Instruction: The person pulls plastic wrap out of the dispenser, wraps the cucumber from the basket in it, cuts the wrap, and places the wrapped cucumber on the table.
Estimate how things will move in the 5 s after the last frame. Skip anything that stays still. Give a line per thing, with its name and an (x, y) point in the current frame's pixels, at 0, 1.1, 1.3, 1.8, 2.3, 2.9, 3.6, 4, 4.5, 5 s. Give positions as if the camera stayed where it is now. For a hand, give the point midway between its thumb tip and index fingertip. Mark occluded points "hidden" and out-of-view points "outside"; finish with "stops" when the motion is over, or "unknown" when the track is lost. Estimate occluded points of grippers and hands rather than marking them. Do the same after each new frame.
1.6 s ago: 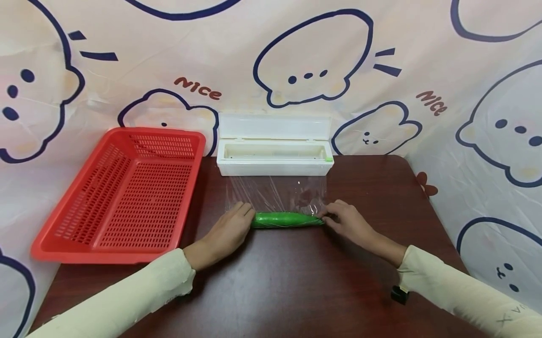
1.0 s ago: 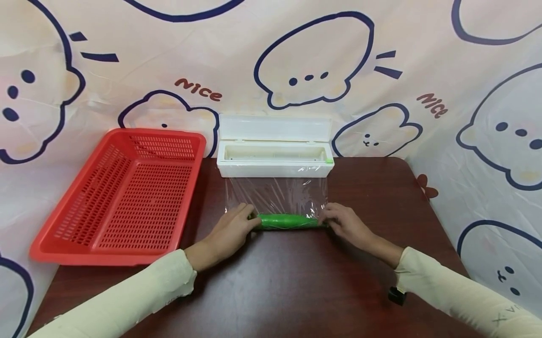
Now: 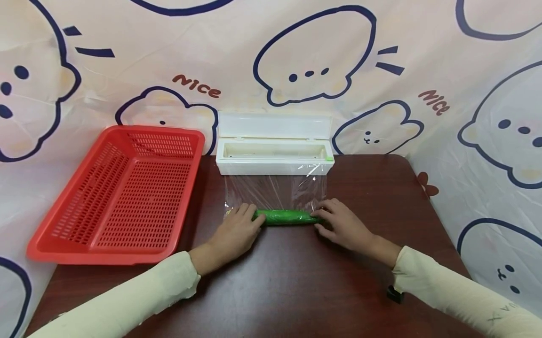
left hand: (255, 224) (256, 215) (255, 213) (252, 212) (253, 211) (253, 211) (251, 208) (253, 205) (248, 207) (246, 209)
right hand: (308, 221) (293, 215) (293, 213) (300, 209) (294, 214) (296, 209) stops

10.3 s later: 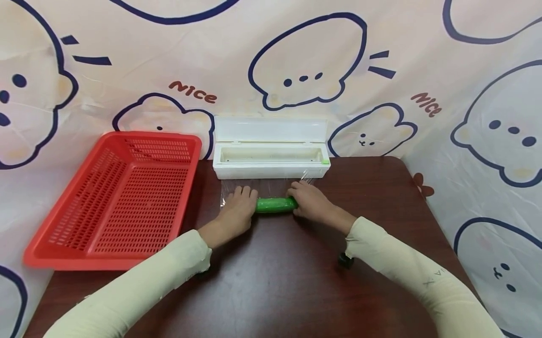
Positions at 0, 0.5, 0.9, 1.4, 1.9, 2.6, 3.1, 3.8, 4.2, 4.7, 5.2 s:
left hand: (243, 206) (242, 204) (242, 204) (241, 204) (242, 201) (242, 200) (242, 200) (244, 196) (243, 197) (247, 196) (248, 196)

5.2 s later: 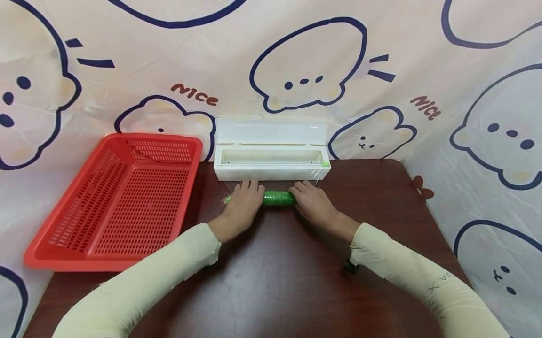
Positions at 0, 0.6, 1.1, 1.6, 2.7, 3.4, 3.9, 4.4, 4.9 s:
left hand: (248, 198) (249, 195) (249, 195) (252, 196) (255, 194) (254, 195) (254, 194) stops

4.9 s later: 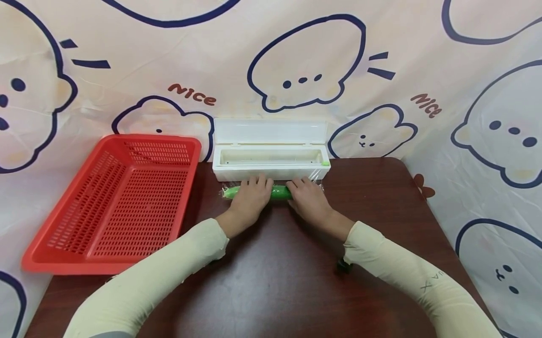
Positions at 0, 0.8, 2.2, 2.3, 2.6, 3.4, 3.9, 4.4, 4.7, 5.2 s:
right hand: (284, 193) (282, 191) (281, 187) (281, 187) (281, 187) (279, 186) (282, 181) (315, 162) stops

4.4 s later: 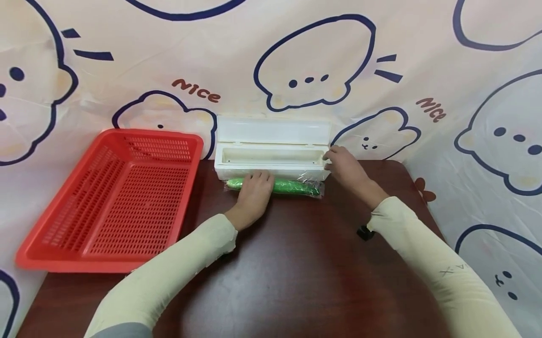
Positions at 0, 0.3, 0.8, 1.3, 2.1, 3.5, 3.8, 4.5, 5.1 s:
clear plastic wrap sheet: (278, 181) (278, 181) (278, 182) (277, 181) (277, 182) (276, 182) (276, 182) (276, 182) (269, 192)
right hand: (319, 163) (320, 164) (321, 164) (317, 164) (320, 165) (317, 166) (310, 165) (285, 163) (244, 163)

